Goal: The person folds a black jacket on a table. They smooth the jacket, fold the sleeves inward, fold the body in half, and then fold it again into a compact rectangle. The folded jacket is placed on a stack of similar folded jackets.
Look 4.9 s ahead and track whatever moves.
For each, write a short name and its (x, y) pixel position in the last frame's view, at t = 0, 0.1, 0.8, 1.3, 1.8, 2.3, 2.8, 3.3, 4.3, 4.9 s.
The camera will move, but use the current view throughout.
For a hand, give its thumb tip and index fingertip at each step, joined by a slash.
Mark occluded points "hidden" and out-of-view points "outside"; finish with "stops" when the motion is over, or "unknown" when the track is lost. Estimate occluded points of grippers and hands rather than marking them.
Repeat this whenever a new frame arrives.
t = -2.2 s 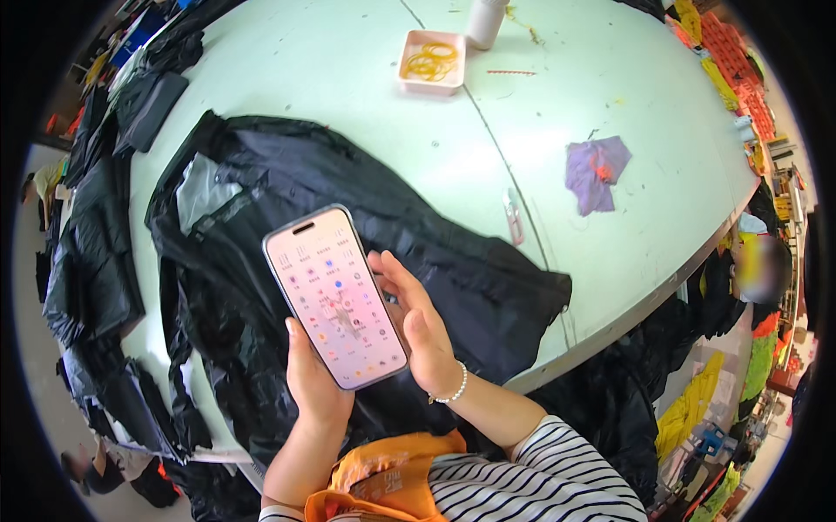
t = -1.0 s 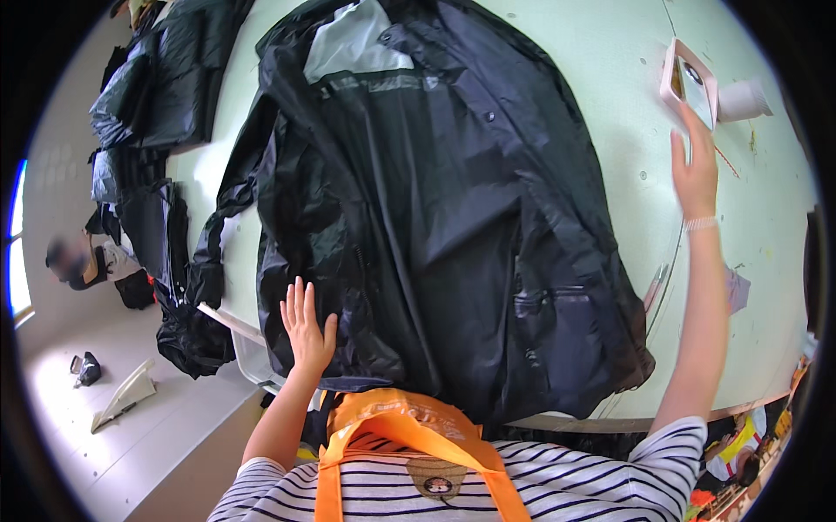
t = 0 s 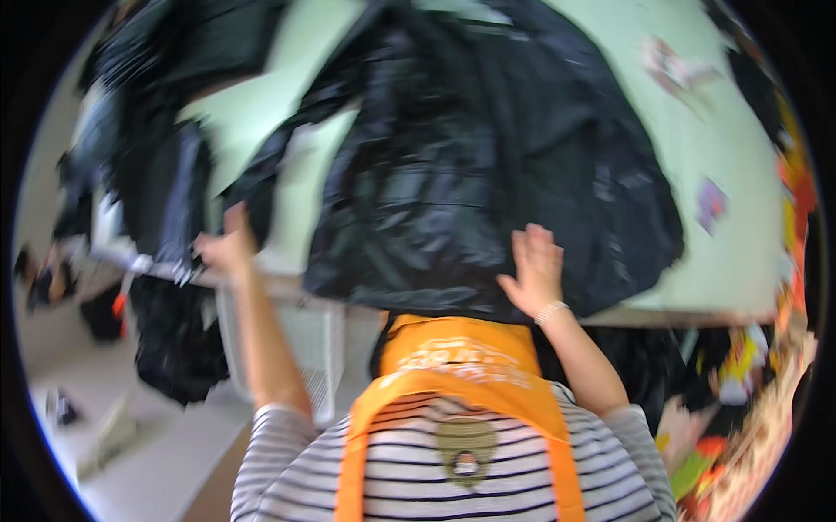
black jacket: (477, 163) (497, 171) (509, 162) (480, 163) (466, 168) (463, 169) (468, 159) (475, 172) (465, 167) (443, 175)
small thread snips: hidden hidden (688, 184) (431, 212) (412, 213) (398, 218) (391, 208) (440, 234) (482, 213) (445, 297)
left hand: (231, 209)/(200, 233) (220, 226)/(233, 224) (425, 279)/(428, 256) (398, 236)/(380, 203) (366, 231)/(360, 231) (368, 194)/(370, 190) (370, 191)/(374, 185) (296, 334)/(289, 336) (362, 235)/(355, 233) (308, 264)/(292, 271)
right hand: (504, 278)/(520, 234) (509, 264)/(518, 237) (682, 185)/(683, 190) (414, 211)/(419, 201) (380, 226)/(384, 228) (381, 225)/(396, 218) (376, 214)/(391, 212) (405, 251)/(419, 230) (436, 224)/(439, 224) (397, 288)/(415, 301)

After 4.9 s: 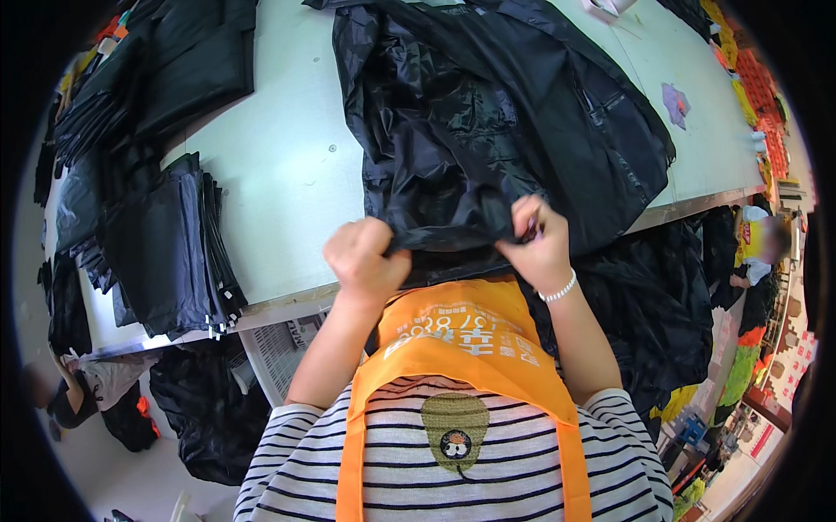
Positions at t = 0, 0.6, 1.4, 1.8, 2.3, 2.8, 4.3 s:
black jacket: (490, 124) (495, 134) (502, 136) (502, 140) (532, 133) (535, 133) (535, 108)
small thread snips: (533, 230) (564, 267) (500, 274) (493, 276) (505, 237) (663, 172) (619, 215)
left hand: (393, 239)/(383, 246) (387, 265)/(385, 276) (451, 288)/(426, 276) (450, 287)/(425, 274) (443, 300)/(424, 298) (430, 253)/(404, 240) (539, 187)/(531, 178)
right hand: (493, 232)/(521, 233) (537, 248)/(552, 259) (493, 285)/(501, 267) (486, 289)/(499, 274) (497, 245)/(508, 237) (656, 170)/(652, 177) (612, 208)/(609, 193)

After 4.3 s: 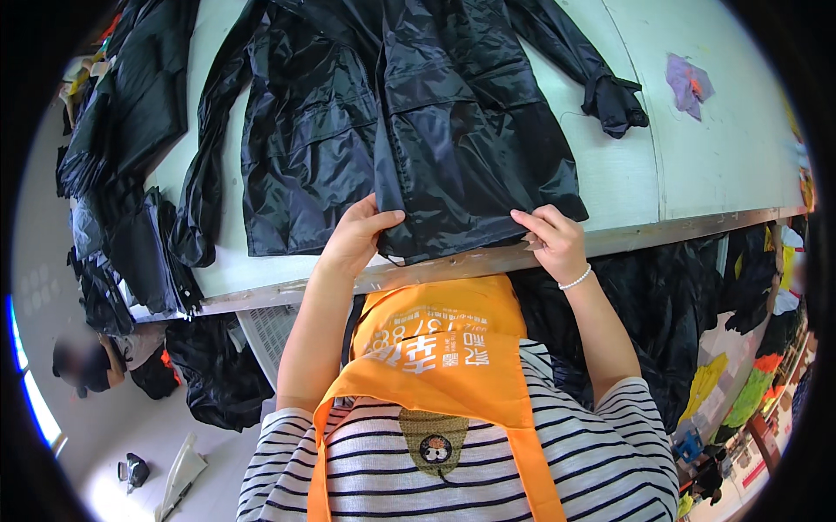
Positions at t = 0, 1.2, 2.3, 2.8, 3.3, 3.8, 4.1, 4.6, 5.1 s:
black jacket: (405, 111) (401, 124) (414, 104) (427, 76) (408, 93) (397, 102) (406, 104) stops
small thread snips: (534, 243) (484, 248) hidden (532, 146) (538, 155) (535, 172) (559, 183) (551, 173) (573, 174)
left hand: (400, 213)/(404, 197) (431, 245)/(415, 195) (395, 251)/(357, 203) (475, 134)/(471, 116) (414, 175)/(447, 169) (458, 166)/(462, 147) (491, 173)/(492, 155) (483, 152)/(493, 172) (492, 149)/(499, 172)
right hand: (532, 230)/(517, 214) (457, 247)/(465, 241) (593, 118)/(618, 117) (547, 140)/(540, 108) (501, 156)/(501, 127) (504, 175)/(512, 167) (525, 179)/(536, 176) (545, 186)/(560, 165) (538, 185)/(551, 157)

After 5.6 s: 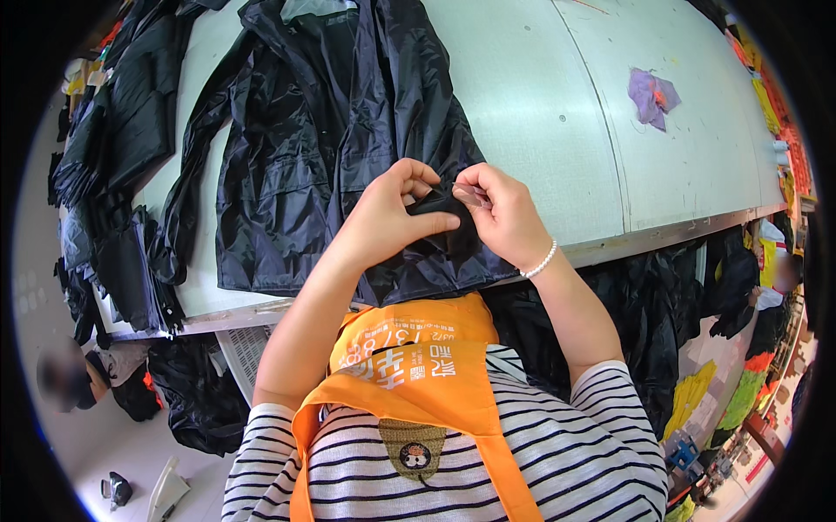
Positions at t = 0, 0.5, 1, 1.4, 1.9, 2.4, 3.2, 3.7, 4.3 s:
small thread snips: (473, 196) (474, 191) (491, 196) (470, 196) (502, 184) (481, 200) (471, 225) (476, 247) (535, 185)
left hand: (444, 209)/(436, 185) (445, 212)/(439, 207) (433, 201)/(432, 196) (447, 208)/(446, 200) (447, 208)/(446, 200) (422, 214)/(434, 190) (395, 216)/(384, 221) (397, 227)/(393, 218) (408, 224)/(396, 224)
right hand: (462, 200)/(462, 189) (451, 204)/(459, 202) (483, 203)/(494, 194) (463, 207)/(479, 198) (470, 191)/(479, 182) (457, 210)/(447, 196) (466, 223)/(474, 211) (457, 229)/(472, 219) (496, 176)/(491, 182)

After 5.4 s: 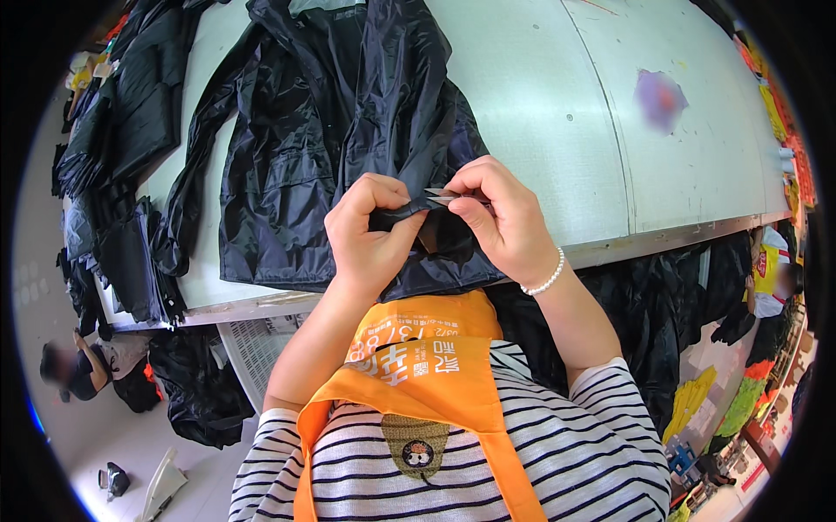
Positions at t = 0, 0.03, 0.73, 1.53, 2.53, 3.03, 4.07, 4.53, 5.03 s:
black jacket: (355, 144) (355, 144) (351, 144) (342, 150) (409, 126) (392, 137) (334, 158) (298, 211) (345, 210)
small thread snips: (451, 197) (451, 197) (474, 171) (568, 157) (592, 227) (642, 126) (637, 136) stops
left hand: (418, 209)/(396, 207) (418, 208)/(396, 207) (429, 164)/(429, 177) (499, 230)/(486, 219) (506, 138)/(498, 141) (327, 206)/(337, 204) (290, 266)/(291, 261) (284, 310)/(280, 295) (357, 279)/(369, 279)
right hand: (446, 205)/(458, 193) (446, 205)/(459, 193) (437, 215)/(456, 182) (520, 160)/(522, 174) (566, 222)/(574, 218) (638, 138)/(641, 128) (370, 257)/(378, 230) (396, 280)/(414, 233) (370, 304)/(369, 309)

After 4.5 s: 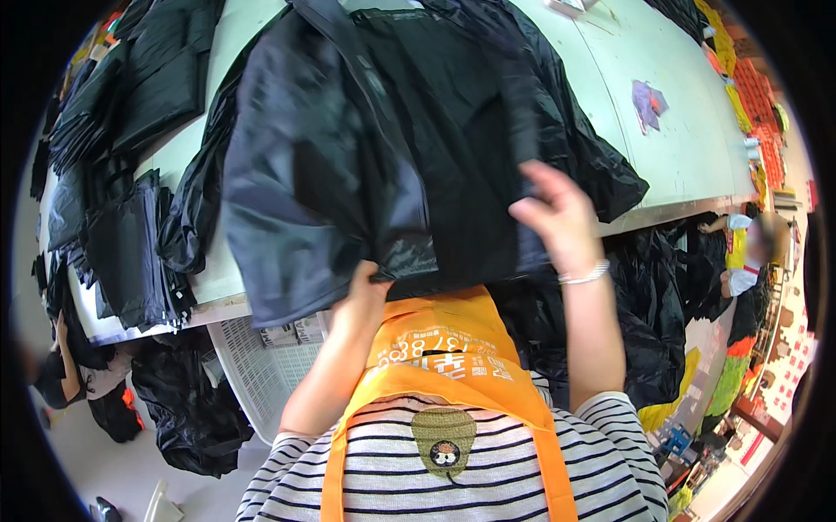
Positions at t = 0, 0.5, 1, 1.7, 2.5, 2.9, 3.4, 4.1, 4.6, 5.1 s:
black jacket: (411, 144) (426, 165) (433, 164) (435, 166) (437, 167) (437, 169) (426, 153) (421, 169) (429, 170) (417, 137)
left hand: (362, 265)/(355, 250) (432, 237)/(440, 239) (450, 238)/(453, 241) (437, 254)/(439, 254) (435, 254)/(434, 260) (440, 264)/(418, 262) (428, 270)/(413, 257) (433, 283)/(437, 291) (429, 294)/(418, 290) (435, 307)/(428, 306)
right hand: (521, 207)/(530, 169) (450, 260)/(446, 267) (445, 261)/(451, 255) (453, 259)/(452, 261) (451, 256)/(450, 260) (447, 256)/(447, 259) (435, 258)/(435, 250) (444, 281)/(447, 270) (436, 181)/(441, 178) (423, 103)/(425, 95)

